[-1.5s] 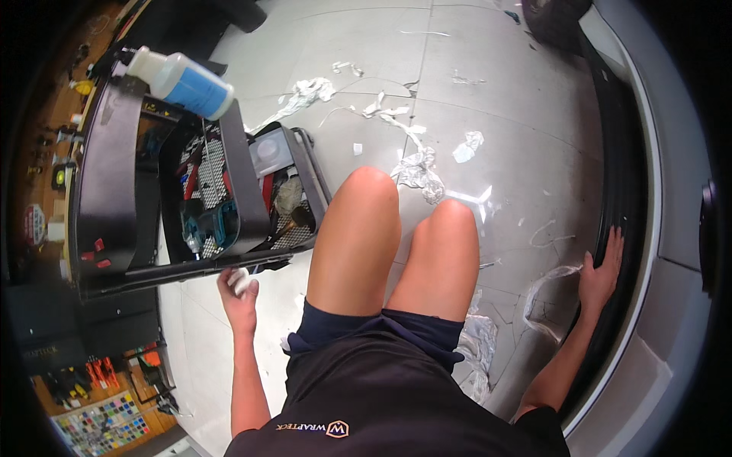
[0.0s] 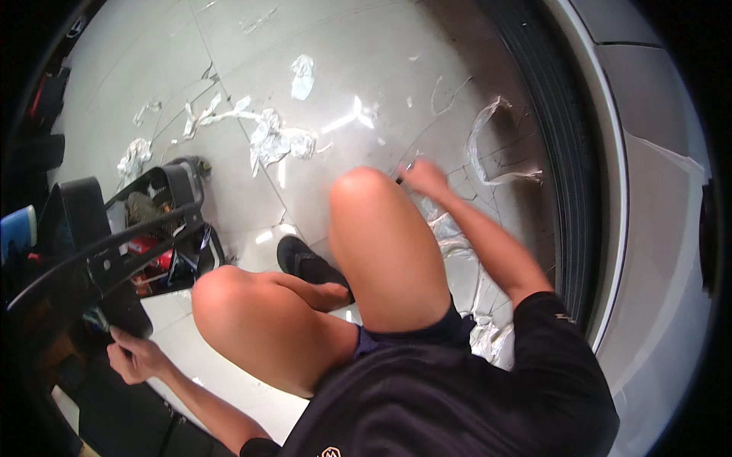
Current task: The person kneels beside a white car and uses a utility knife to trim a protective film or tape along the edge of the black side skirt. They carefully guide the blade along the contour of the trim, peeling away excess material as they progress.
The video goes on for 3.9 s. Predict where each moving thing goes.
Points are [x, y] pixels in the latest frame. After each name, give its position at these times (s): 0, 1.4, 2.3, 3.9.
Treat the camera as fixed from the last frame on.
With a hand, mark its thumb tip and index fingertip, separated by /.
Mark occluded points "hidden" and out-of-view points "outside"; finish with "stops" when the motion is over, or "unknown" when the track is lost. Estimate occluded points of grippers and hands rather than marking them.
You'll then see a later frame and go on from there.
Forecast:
utility knife: [404, 175] [604, 295] [618, 151] [616, 153]
right hand: [398, 170]/[412, 177] [599, 270]/[614, 263] [616, 190]/[621, 161] [615, 183]/[620, 156]

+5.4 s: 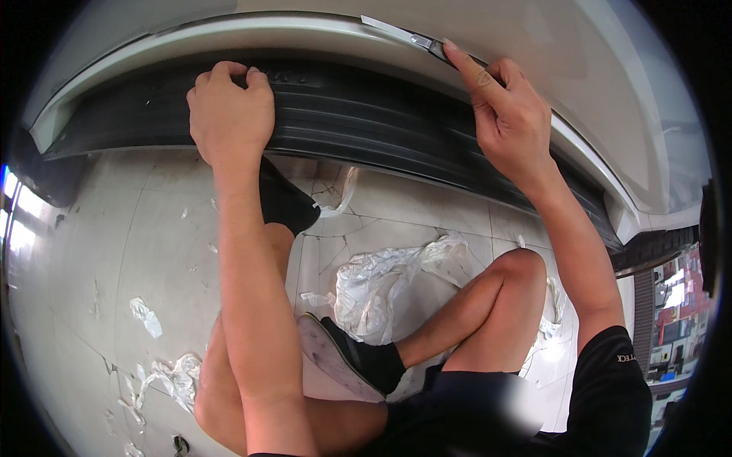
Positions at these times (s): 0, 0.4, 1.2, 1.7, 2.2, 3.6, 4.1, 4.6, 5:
utility knife: [431, 46] [464, 62] [521, 96] [551, 120] [578, 142] [617, 189] [625, 201] [632, 211] [634, 217]
left hand: [254, 71]/[239, 72] [254, 75]/[236, 75] [244, 78]/[227, 80] [235, 79]/[217, 80] [218, 83]/[203, 83] [184, 92]/[176, 91] [172, 95]/[161, 92] [173, 97]/[161, 96] [167, 96]/[154, 93]
right hand: [476, 88]/[445, 49] [500, 101]/[478, 64] [544, 134]/[533, 102] [566, 155]/[561, 127] [585, 173]/[586, 148] [622, 207]/[622, 191] [627, 217]/[629, 203] [631, 226]/[635, 213] [634, 233]/[638, 219]

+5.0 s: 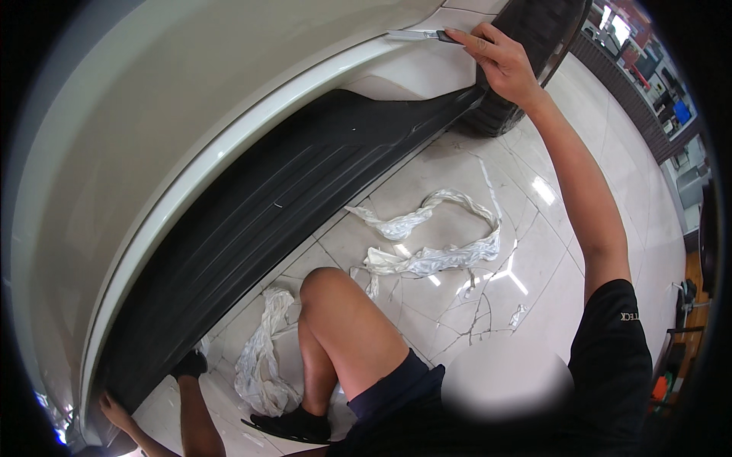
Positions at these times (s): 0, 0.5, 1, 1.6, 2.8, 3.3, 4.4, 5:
utility knife: [438, 35] [446, 35] [459, 38] [403, 304] [150, 305] stops
left hand: [101, 391]/[97, 390] [103, 389]/[99, 390] [101, 390]/[97, 389] [104, 382]/[99, 383] [104, 380]/[103, 381] [118, 421]/[109, 424] [120, 400]/[118, 406] [110, 411]/[110, 393]
right hand: [475, 51]/[448, 31] [482, 54]/[456, 32] [487, 56]/[467, 34] [397, 302]/[400, 290] [268, 153]/[274, 147] [424, 30]/[418, 31] [415, 28]/[408, 27] [418, 27]/[415, 28]

